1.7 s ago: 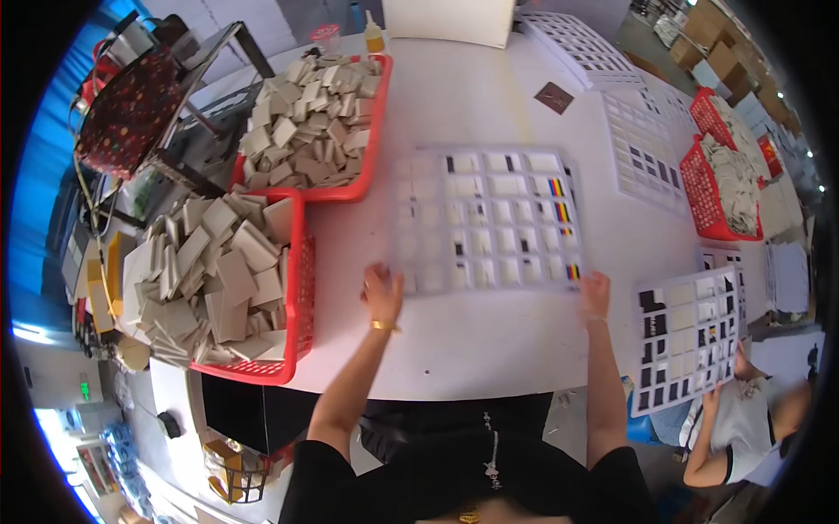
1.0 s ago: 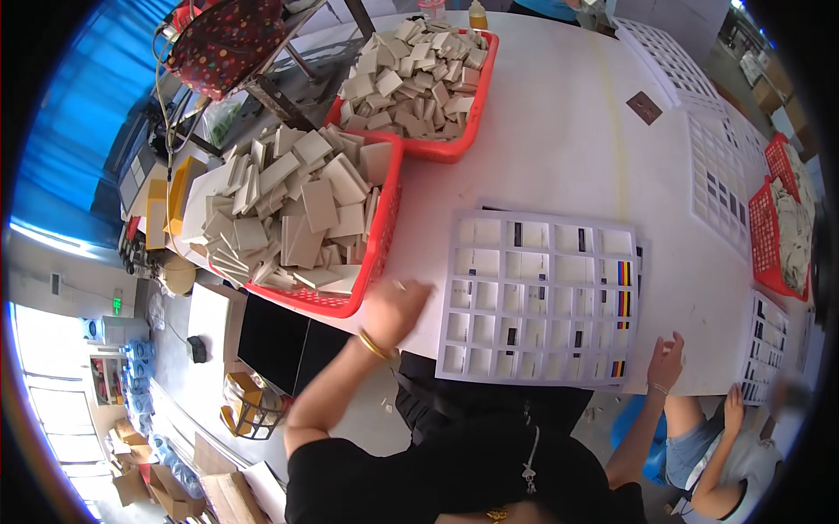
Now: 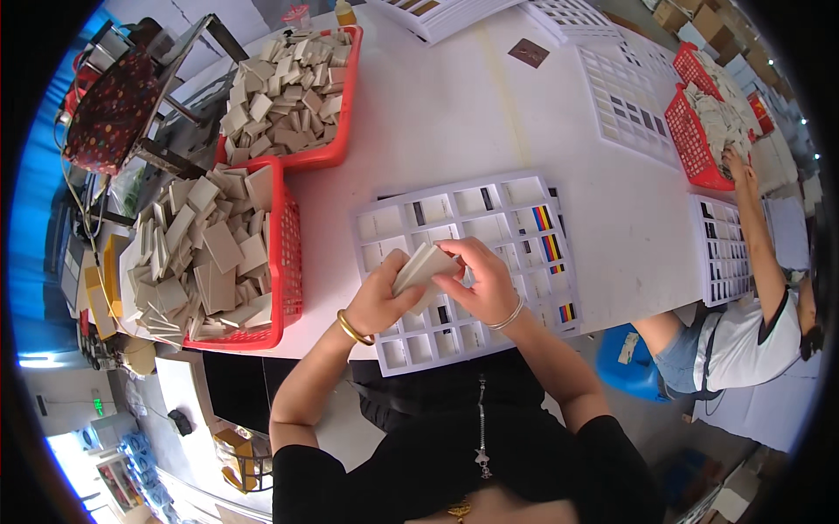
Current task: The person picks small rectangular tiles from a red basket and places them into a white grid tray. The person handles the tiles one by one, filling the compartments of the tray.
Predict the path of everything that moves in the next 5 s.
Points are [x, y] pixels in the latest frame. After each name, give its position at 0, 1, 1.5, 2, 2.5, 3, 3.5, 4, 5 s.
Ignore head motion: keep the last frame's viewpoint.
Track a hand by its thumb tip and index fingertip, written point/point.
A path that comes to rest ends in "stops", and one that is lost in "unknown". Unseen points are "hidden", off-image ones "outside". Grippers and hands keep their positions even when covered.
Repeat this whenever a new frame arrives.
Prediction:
large beige tile: [419, 266] [430, 209] stops
large beige tile: [434, 269] [522, 221] [500, 210] [460, 234] [436, 241] stops
left hand: [420, 287]/[413, 274] [417, 201]/[418, 197] [437, 224]/[449, 220] [402, 215]/[419, 205] [396, 219]/[416, 210] [361, 113]/[359, 99] [310, 66]/[313, 39] [317, 74]/[318, 56] [305, 107]/[302, 92]
right hand: [440, 274]/[445, 247] [544, 233]/[552, 222] [519, 225]/[528, 209] [480, 238]/[486, 223] [453, 246]/[456, 237] [449, 263]/[448, 255] [450, 269]/[447, 257] [449, 268]/[445, 256] [443, 266]/[443, 256]

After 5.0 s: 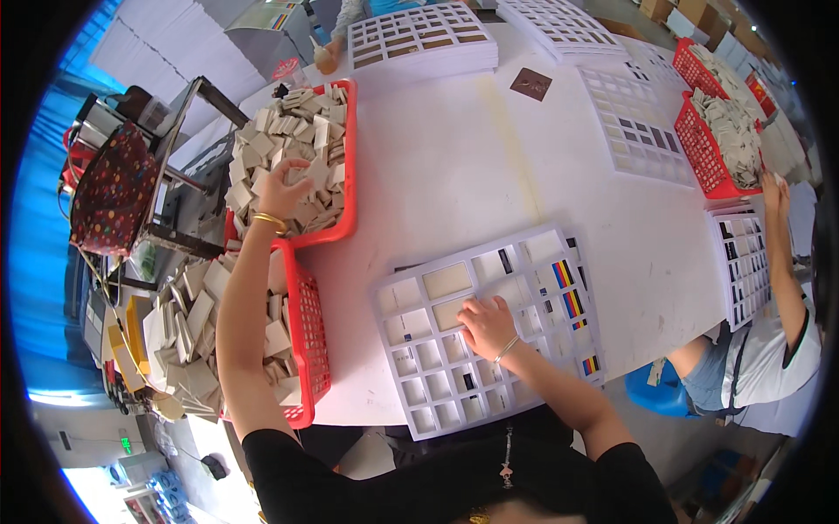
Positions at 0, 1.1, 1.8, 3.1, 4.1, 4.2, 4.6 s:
small beige tile: hidden [489, 316] [488, 333] [480, 335] stops
left hand: [308, 181]/[303, 164] [443, 343]/[443, 339] [434, 343]/[438, 327] [447, 362]/[453, 348] [434, 371]/[450, 361] [432, 370]/[444, 362] [430, 371]/[434, 365]
right hand: [464, 330]/[463, 321] [500, 313]/[498, 297] [495, 325]/[492, 317] [495, 340]/[489, 336] [503, 359]/[500, 346] [501, 364]/[498, 354] [494, 361]/[492, 350]

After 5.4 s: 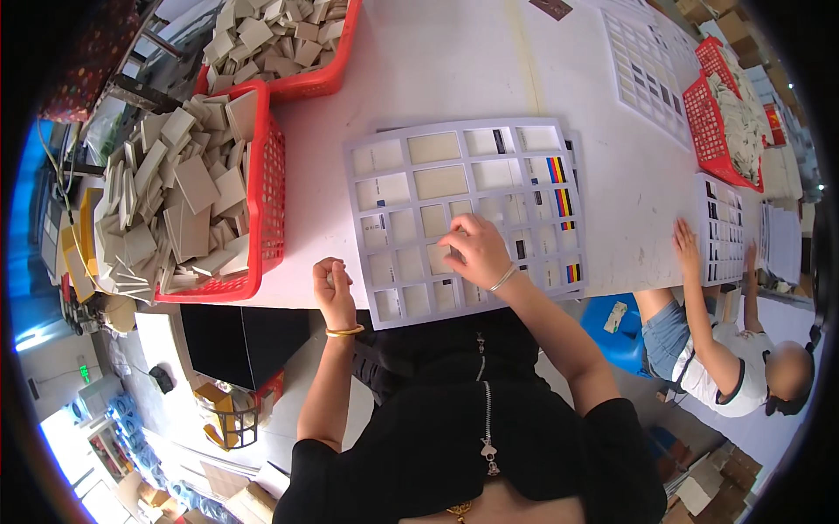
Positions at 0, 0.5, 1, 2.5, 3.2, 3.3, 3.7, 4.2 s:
white grid tray with colour stripes: [467, 220] [467, 220] [459, 212] [725, 230] stops
large beige tile: hidden hidden hidden hidden [438, 239] [446, 244] [442, 180] [459, 172]
large beige tile: hidden hidden hidden hidden hidden [464, 244] [558, 186] [545, 160]
left hand: [334, 262]/[340, 263] [361, 262]/[356, 248] [348, 260]/[342, 241] [232, 260]/[222, 249] [423, 253]/[420, 234] [437, 261]/[441, 240] [429, 188]/[424, 169] [439, 177]/[436, 159]
right hand: [448, 255]/[446, 246] [501, 235]/[506, 205] [569, 233]/[584, 221] [616, 200]/[628, 186] [465, 252]/[460, 213] [467, 253]/[460, 230] [565, 207]/[573, 182] [554, 180]/[562, 167]

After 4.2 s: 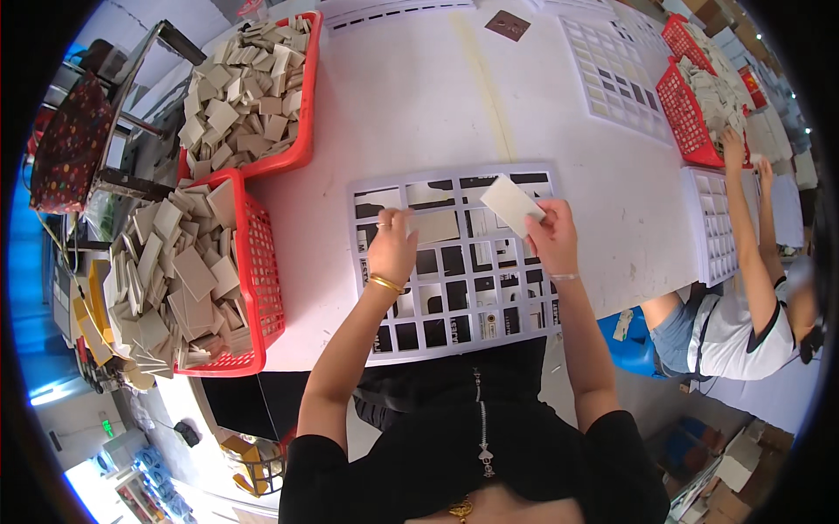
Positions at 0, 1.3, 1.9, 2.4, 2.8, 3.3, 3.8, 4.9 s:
large beige tile: [513, 206] [428, 195] [428, 197] stops
small beige tile: hidden hidden hidden hidden hidden hidden [286, 109] [377, 283]
left hand: [417, 234]/[411, 217] [431, 243]/[446, 224] [413, 252]/[427, 237] [398, 196]/[402, 191] [283, 124]/[275, 95] [281, 121]/[273, 115] [284, 101]/[289, 94] [374, 294]/[369, 288]
right hand: [527, 220]/[534, 205] [448, 186]/[448, 179] [455, 198]/[446, 190] [439, 219]/[435, 207] [439, 233]/[435, 212] [441, 231]/[434, 213] [429, 211]/[427, 190] [439, 254]/[428, 234]

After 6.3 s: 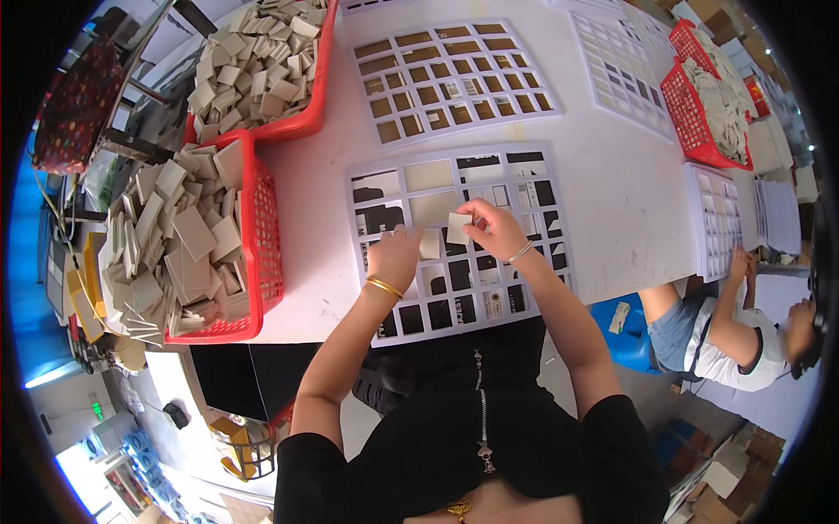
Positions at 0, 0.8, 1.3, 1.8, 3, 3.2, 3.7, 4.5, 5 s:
white grid tray with black backing: [459, 241] [459, 241] [459, 241] [459, 241] [459, 241] [459, 241] [488, 243] [723, 228] [723, 228]
white grid tray with brown backing: [452, 80] [452, 80] [452, 80] [452, 80] [452, 80] [452, 80] [452, 80] [452, 80] [457, 97]
small beige tile: hidden [397, 244] [431, 256] [420, 281] [434, 285] [434, 285] [434, 285] hidden hidden
small beige tile: hidden hidden [443, 254] [462, 278] [460, 279] [460, 278] [460, 278] hidden hidden
left hand: [414, 252]/[418, 231] [402, 243]/[386, 230] [430, 266]/[427, 246] [421, 277]/[415, 269] [379, 290]/[375, 270] [360, 299]/[340, 278] [405, 299]/[380, 276] [389, 185]/[363, 155] [388, 187]/[363, 162]
right hand: [466, 228]/[460, 211] [462, 240]/[460, 231] [448, 267]/[435, 238] [467, 276]/[469, 266] [475, 296]/[464, 285] [497, 273]/[489, 251] [590, 248]/[604, 236] [565, 147]/[583, 131] [562, 142]/[566, 141]

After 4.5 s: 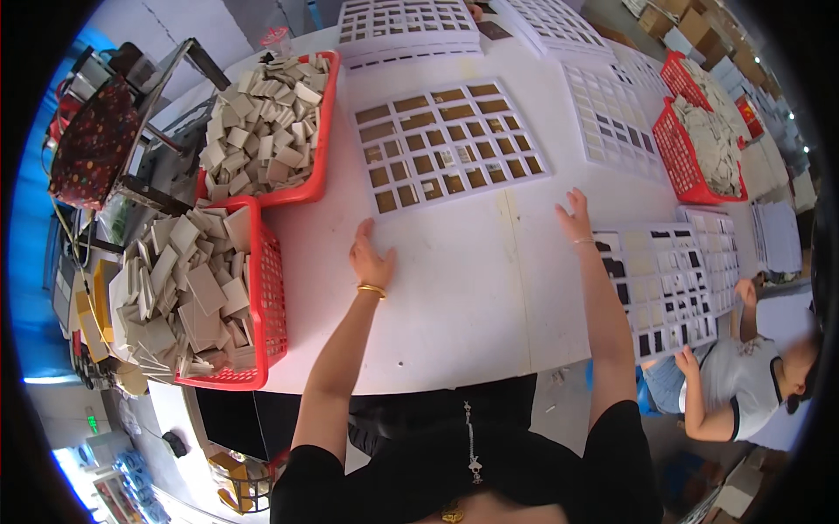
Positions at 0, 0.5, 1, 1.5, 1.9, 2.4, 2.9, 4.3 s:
white grid tray with brown backing: [450, 144] [452, 162] [451, 301] [445, 313] stops
large beige tile: hidden hidden hidden hidden [199, 314] [402, 353] [413, 288] [420, 283]
large beige tile: hidden hidden hidden hidden hidden [407, 354] [488, 282] [412, 252]
left hand: [387, 250]/[363, 222] [386, 252]/[363, 228] [356, 374]/[348, 370] [205, 325]/[178, 307] [220, 327]/[199, 317] [398, 367]/[389, 345] [408, 289]/[401, 280] [417, 316]/[423, 300]
right hand: [556, 206]/[574, 187] [555, 200]/[559, 197] [575, 333]/[576, 341] [575, 312]/[575, 303] [568, 317]/[568, 308] [455, 351]/[453, 318] [507, 276]/[508, 269] [429, 260]/[427, 257]

